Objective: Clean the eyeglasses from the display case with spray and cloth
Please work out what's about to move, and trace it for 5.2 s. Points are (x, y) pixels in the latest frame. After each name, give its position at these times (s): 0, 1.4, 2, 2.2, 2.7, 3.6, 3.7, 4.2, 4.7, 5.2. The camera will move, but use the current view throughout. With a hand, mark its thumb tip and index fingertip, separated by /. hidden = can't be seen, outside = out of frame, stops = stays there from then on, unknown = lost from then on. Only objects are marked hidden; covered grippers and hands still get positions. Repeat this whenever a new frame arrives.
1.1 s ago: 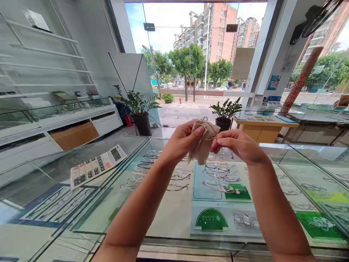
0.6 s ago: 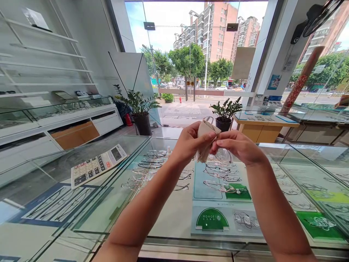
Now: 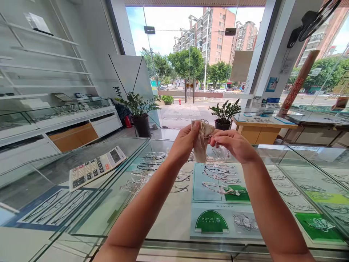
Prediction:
beige cleaning cloth: (201, 140) (205, 150) (206, 150) (207, 150) (205, 149) (207, 146) (207, 146) (208, 143) stops
thin metal-framed eyeglasses: (212, 140) (214, 129) (215, 129) (215, 129) (215, 129) (213, 125) stops
left hand: (201, 120)/(205, 132) (209, 133)/(212, 145) (212, 134)/(214, 144) (212, 135)/(214, 146) (210, 132)/(212, 144) (220, 143)/(217, 142) (220, 143)/(218, 141) (222, 144)/(219, 140) (221, 142)/(221, 137) (220, 135)/(217, 135)
right hand: (214, 139)/(211, 145) (216, 130)/(212, 133) (217, 127)/(213, 128) (217, 127)/(212, 129) (217, 128)/(213, 129) (214, 128)/(209, 128) (215, 128)/(209, 128) (217, 126)/(213, 127) (217, 126)/(211, 128) (214, 126)/(207, 128)

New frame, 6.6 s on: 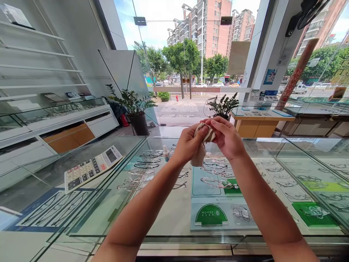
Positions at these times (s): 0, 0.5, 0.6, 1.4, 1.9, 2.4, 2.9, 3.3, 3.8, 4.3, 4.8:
beige cleaning cloth: (200, 146) (202, 141) (201, 143) (201, 143) (203, 147) (203, 142) (202, 141) (201, 141) (198, 139) (197, 136) (207, 136)
thin metal-framed eyeglasses: (210, 119) (210, 118) (210, 118) (209, 118) (209, 118) (212, 117) (211, 116) (206, 118) (213, 123) (207, 127) (214, 124)
left hand: (211, 127)/(213, 133) (216, 131)/(215, 126) (212, 127)/(214, 126) (217, 132)/(214, 128) (210, 125)/(213, 131) (219, 133)/(215, 133) (215, 132)/(208, 128) (211, 127)/(199, 129) (207, 123)/(199, 129) (196, 120)/(188, 124) (209, 127)/(205, 129)
right hand: (211, 120)/(209, 125) (210, 120)/(208, 125) (210, 121)/(207, 125) (211, 120)/(208, 123) (210, 121)/(207, 122) (215, 118)/(213, 119) (215, 118)/(212, 119) (208, 122)/(206, 124) (221, 115)/(220, 117) (212, 120)/(212, 123) (211, 122)/(209, 125)

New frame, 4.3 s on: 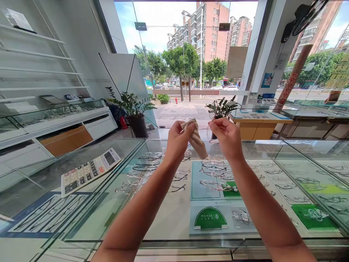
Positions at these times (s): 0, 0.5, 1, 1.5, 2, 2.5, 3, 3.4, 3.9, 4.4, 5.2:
beige cleaning cloth: (196, 138) (206, 138) (216, 136) (213, 184) (224, 217) stops
thin metal-framed eyeglasses: (206, 130) (212, 127) (221, 122) (229, 120) (223, 130) (216, 131) (214, 134) (214, 136) (208, 126) (198, 117) (201, 119)
left hand: (195, 123)/(188, 127) (208, 130)/(204, 132) (215, 142)/(214, 142) (226, 167)/(225, 168) (242, 211)/(241, 204) (209, 137)/(197, 112) (211, 137)/(202, 115) (214, 143)/(205, 119) (205, 131)/(192, 113) (195, 122)/(178, 113) (198, 124)/(183, 116)
right hand: (210, 123)/(210, 125) (209, 125)/(207, 127) (218, 120)/(216, 124) (229, 114)/(228, 117) (225, 123)/(223, 128) (220, 130)/(220, 135) (218, 134)/(217, 139) (219, 136)/(219, 142) (224, 121)/(219, 118) (212, 126)/(217, 113) (215, 123)/(219, 115)

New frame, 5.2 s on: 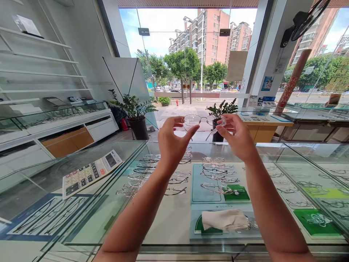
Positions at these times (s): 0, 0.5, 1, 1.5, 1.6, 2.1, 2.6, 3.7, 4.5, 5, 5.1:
left hand: (200, 127)/(185, 119) (199, 127)/(185, 119) (201, 128)/(187, 119) (199, 127)/(187, 118) (199, 126)/(185, 117) (198, 126)/(186, 121) (199, 127)/(187, 123) (194, 126)/(180, 115) (195, 127)/(179, 117) stops

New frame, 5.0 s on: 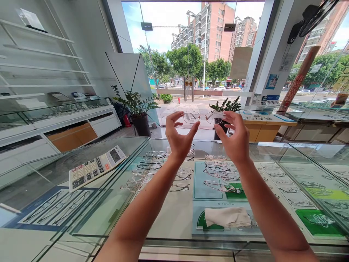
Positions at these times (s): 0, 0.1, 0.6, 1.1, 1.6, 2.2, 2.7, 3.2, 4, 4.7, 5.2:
thin metal-framed eyeglasses: (203, 117) (203, 118) (204, 119) (205, 119) (205, 119) (205, 120) (211, 125) (210, 127) (214, 133) (209, 130) (203, 132)
left hand: (198, 123)/(182, 114) (198, 122)/(183, 115) (201, 124)/(185, 115) (200, 124)/(185, 114) (201, 124)/(185, 113) (201, 125)/(187, 113) (210, 133)/(202, 116) (210, 136)/(202, 115) (212, 136)/(203, 112) (215, 131)/(212, 135) (208, 130)/(205, 134)
right hand: (217, 126)/(222, 113) (217, 126)/(222, 114) (224, 118)/(220, 118) (225, 118)/(223, 118) (225, 119)/(224, 117) (226, 118)/(224, 116) (218, 130)/(216, 131) (215, 132)/(214, 134) (214, 134)/(214, 134) (212, 128)/(210, 129) (205, 134)/(204, 133)

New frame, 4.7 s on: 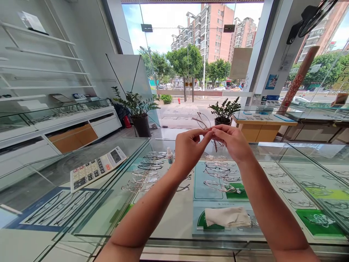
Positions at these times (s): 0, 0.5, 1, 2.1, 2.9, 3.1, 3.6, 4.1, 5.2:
thin metal-framed eyeglasses: (209, 130) (202, 133) (193, 137) (182, 152) (187, 149) stops
black-framed eyeglasses: hidden hidden hidden hidden (186, 155) (187, 154) (199, 151) (206, 158) (204, 155)
left hand: (214, 131)/(212, 135) (208, 131)/(204, 134) (194, 137)/(193, 139) (183, 161)/(183, 165) (185, 159)/(186, 160) (184, 158)/(185, 161) (197, 153)/(197, 153) (206, 160)/(203, 161) (204, 158)/(201, 160)
right hand: (211, 129)/(210, 130) (205, 134)/(203, 133) (202, 143)/(199, 139) (213, 158)/(227, 168) (212, 160)/(226, 168) (211, 160)/(225, 168) (210, 160)/(225, 167) (207, 163)/(208, 165) (216, 153)/(215, 156)

